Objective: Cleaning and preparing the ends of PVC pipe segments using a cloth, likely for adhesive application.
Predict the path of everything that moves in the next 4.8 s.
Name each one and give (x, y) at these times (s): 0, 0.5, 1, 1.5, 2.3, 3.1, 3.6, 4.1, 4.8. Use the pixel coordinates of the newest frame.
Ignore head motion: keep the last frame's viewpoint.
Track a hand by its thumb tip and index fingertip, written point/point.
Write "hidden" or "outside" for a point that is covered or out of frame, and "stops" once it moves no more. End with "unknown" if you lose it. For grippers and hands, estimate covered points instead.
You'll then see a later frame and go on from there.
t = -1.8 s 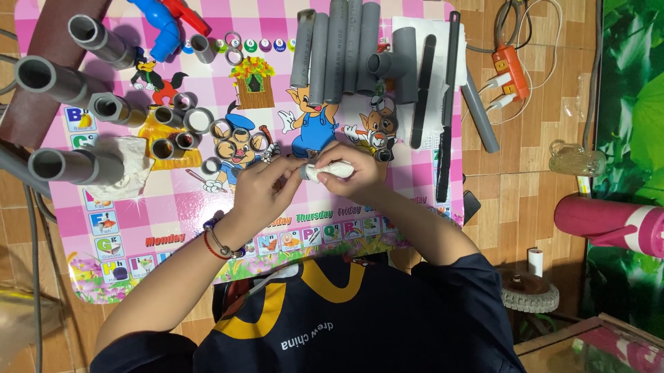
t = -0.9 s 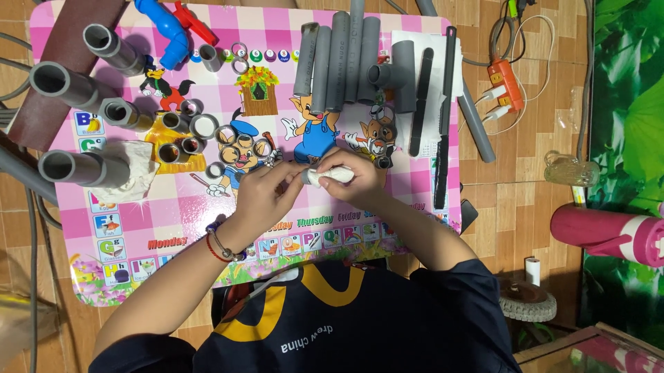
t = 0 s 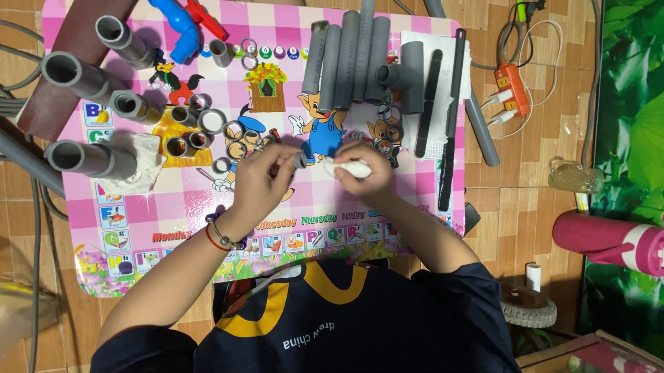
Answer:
white wiping cloth: (353, 168) (338, 168) (336, 177) (332, 173) (339, 158) (334, 175) (327, 179) stops
small gray PVC ring: (300, 161) (310, 171) (308, 172) (310, 174) (313, 164) stops
left hand: (297, 157)/(302, 154) (303, 167)/(305, 166) (298, 167)/(305, 166) (304, 166)/(307, 169) (312, 170)/(314, 156) (310, 168)/(313, 163) (307, 168)/(310, 159) stops
right hand: (334, 167)/(332, 163) (324, 169)/(321, 164) (319, 178)/(318, 170) (326, 175)/(323, 164) (326, 169)/(334, 144) (324, 176)/(315, 162) (315, 176)/(316, 159) (314, 176)/(314, 159) (317, 171)/(318, 155)

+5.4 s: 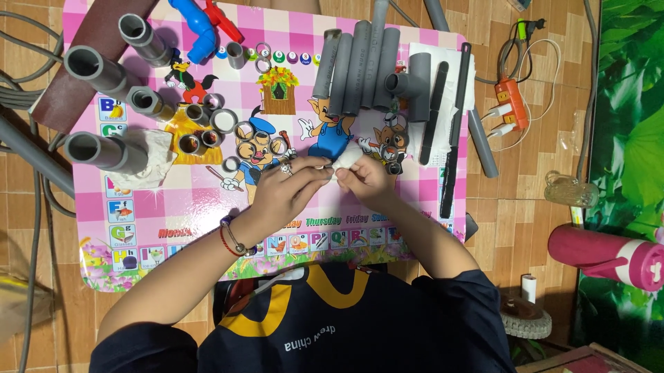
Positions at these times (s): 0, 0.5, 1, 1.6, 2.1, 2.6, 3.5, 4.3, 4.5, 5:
white wiping cloth: (348, 156) (347, 158) (366, 161) (346, 174) (347, 163) (353, 169) (364, 152) (351, 176) (352, 176) (338, 225)
small gray PVC ring: (331, 170) (329, 172) (320, 163) (325, 169) (327, 175) (329, 173) (308, 157) (282, 137) (275, 132) (260, 121)
left hand: (324, 176)/(329, 173) (323, 177)/(326, 170) (315, 167)/(320, 154) (323, 177)/(325, 162) (322, 181)/(330, 169) (325, 184)/(325, 167) (307, 158)/(311, 149) (263, 128)/(275, 118) (276, 134)/(288, 120) (382, 120)/(386, 124)
right hand: (336, 168)/(338, 181) (346, 162)/(348, 181) (351, 170)/(354, 163) (333, 173)/(336, 166) (335, 174)/(336, 176) (336, 177)/(336, 175) (359, 157)/(351, 155) (339, 185)/(337, 184) (339, 186)/(337, 185) (326, 232)/(331, 223)

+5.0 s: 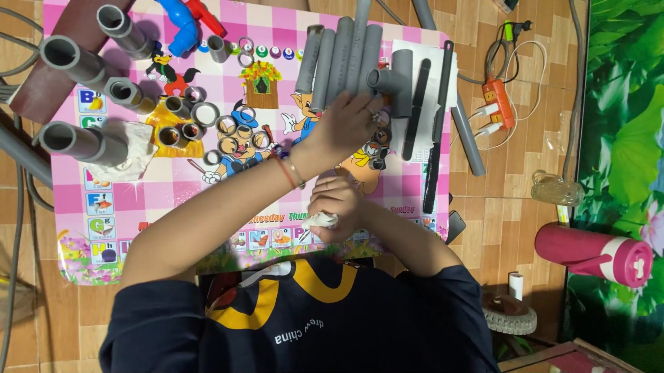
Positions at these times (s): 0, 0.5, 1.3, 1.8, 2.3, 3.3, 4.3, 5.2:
white wiping cloth: (321, 220) (334, 208) (334, 164) (336, 165) (342, 168) (329, 173) (357, 161) (337, 172)
small gray PVC ring: hidden (354, 132) (306, 161) (306, 159) (308, 163) (314, 170) (315, 174) (306, 173)
left hand: (366, 117)/(370, 121) (357, 138)/(351, 136) (303, 165)/(300, 154) (299, 166)/(301, 145) (302, 174)/(307, 166) (307, 180)/(314, 156) (310, 183)/(315, 161) (304, 181)/(305, 161)
right hand: (308, 226)/(314, 218) (323, 208)/(323, 201) (324, 167)/(316, 145) (325, 171)/(317, 165) (328, 172)/(323, 161) (316, 173)/(324, 163) (350, 163)/(347, 157) (326, 175)/(324, 170)

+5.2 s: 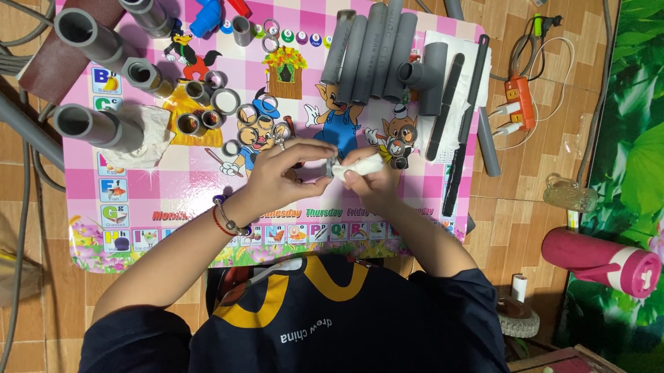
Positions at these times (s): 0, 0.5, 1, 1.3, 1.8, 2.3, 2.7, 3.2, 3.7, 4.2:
white wiping cloth: (359, 167) (357, 174) (353, 180) (353, 168) (370, 151) (353, 168) (358, 162) (376, 149) (356, 164) (352, 157)
small gray PVC ring: (331, 168) (325, 156) (333, 161) (323, 154) (327, 147) (331, 166) (332, 165) (327, 165) (332, 166) (331, 170)
left hand: (327, 175)/(331, 155) (323, 159)/(324, 142) (328, 167)/(331, 144) (321, 166)/(322, 139) (324, 159)/(329, 130) (327, 170)/(334, 155) (328, 169)/(331, 155) (325, 169)/(328, 158) (329, 170)/(333, 159) (329, 178)/(329, 160)
right hand: (347, 169)/(345, 163) (344, 175)/(336, 154) (337, 185)/(327, 163) (343, 171)/(335, 147) (365, 153)/(363, 139) (337, 166)/(338, 156) (351, 157)/(347, 153) (358, 151)/(360, 146) (346, 156)/(346, 155) (346, 155)/(346, 152)

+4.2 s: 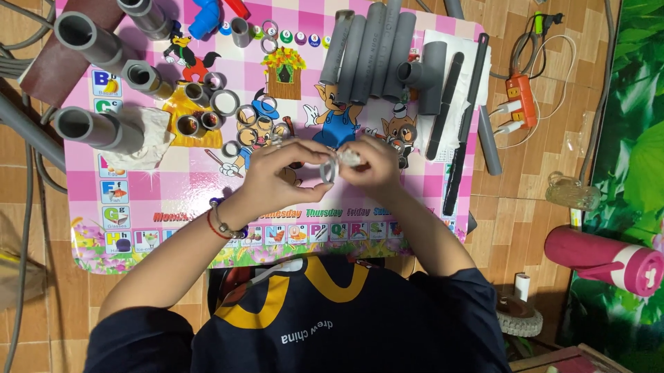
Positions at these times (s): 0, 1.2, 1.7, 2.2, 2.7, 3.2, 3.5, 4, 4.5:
white wiping cloth: (350, 159) (370, 151) (361, 182) (389, 138) (351, 166) (356, 163) (361, 160) (393, 151) (360, 168)
small gray PVC ring: (328, 172) (329, 166) (340, 167) (339, 166) (335, 158) (335, 158) (335, 157) (323, 147) hidden
left hand: (327, 180)/(326, 162) (328, 182)/(330, 153) (333, 180)/(341, 154) (330, 175)/(344, 149) (327, 173)/(338, 148) (332, 170)/(339, 148) (331, 168)/(338, 148) (314, 151)/(320, 129) (299, 146)/(306, 127)
right hand: (344, 156)/(343, 154) (356, 149)/(356, 140) (342, 179)/(347, 172) (372, 140)/(371, 135) (331, 163)/(337, 159) (334, 156)/(342, 154) (338, 150)/(348, 152) (376, 143)/(382, 141) (344, 173)/(339, 159)

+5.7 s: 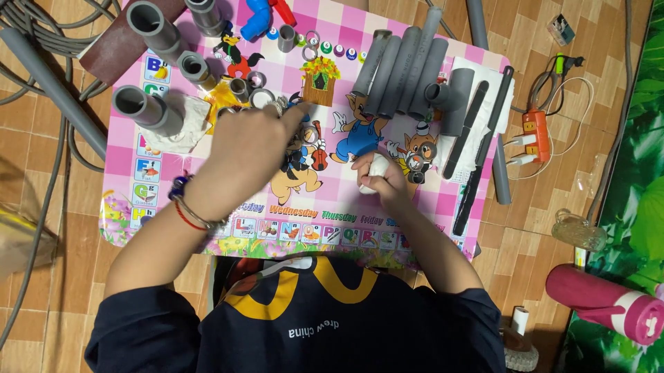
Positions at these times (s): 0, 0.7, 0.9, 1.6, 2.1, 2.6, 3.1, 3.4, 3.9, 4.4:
white wiping cloth: (375, 172) (375, 171) (376, 171) (376, 169) (379, 167) (376, 164) (380, 164) (385, 165) (404, 151) (388, 169)
left hand: (283, 130)/(302, 113) (292, 131)/(297, 139) (271, 119)/(277, 126) (311, 52)/(310, 53) (319, 150)/(329, 150) (351, 163)/(356, 149) (356, 177)/(361, 159) (353, 179)/(363, 165) (345, 150)/(350, 127) (353, 167)/(359, 149)
right hand: (363, 177)/(355, 166) (364, 177)/(354, 165) (365, 176)/(355, 165) (370, 179)/(358, 166) (367, 172)/(356, 161) (364, 163)/(374, 152) (362, 163)/(374, 159) (366, 159)/(379, 160) (395, 148)/(403, 146) (370, 160)/(379, 158)

